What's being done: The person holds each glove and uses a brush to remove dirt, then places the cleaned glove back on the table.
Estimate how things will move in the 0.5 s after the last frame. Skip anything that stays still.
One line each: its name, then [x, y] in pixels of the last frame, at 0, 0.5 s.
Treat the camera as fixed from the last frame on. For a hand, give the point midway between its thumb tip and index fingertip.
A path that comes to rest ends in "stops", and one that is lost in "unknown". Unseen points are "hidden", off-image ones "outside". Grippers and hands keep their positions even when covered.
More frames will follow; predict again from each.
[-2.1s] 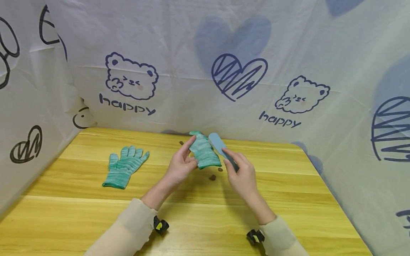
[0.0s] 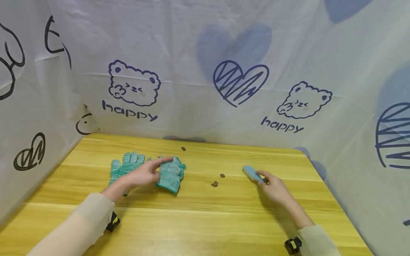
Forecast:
left hand: [167, 165] [164, 173]

